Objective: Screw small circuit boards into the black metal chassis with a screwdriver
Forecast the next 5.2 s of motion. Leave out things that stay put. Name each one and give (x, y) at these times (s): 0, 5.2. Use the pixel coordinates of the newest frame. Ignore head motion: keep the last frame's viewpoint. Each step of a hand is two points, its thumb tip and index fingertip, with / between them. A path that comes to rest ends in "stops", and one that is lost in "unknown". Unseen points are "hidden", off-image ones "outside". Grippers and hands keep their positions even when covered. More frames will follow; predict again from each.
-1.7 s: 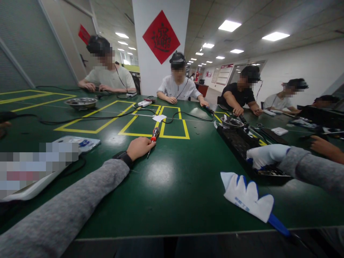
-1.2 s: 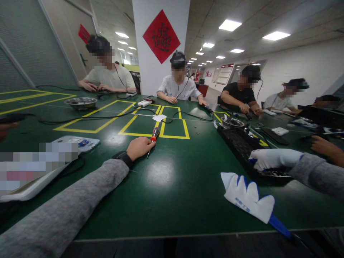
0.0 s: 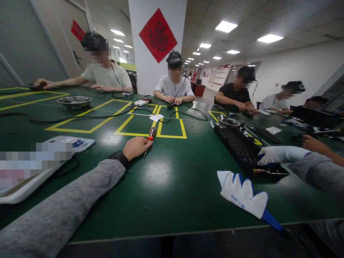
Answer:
right hand: (259, 164)/(261, 167) (252, 148)/(258, 154)

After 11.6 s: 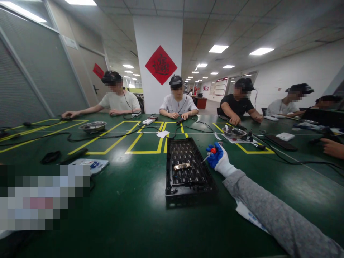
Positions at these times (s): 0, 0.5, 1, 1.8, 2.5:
right hand: (215, 143)/(211, 146) (215, 143)/(211, 146) (214, 143)/(209, 147) (209, 144)/(207, 146) (207, 145)/(202, 145)

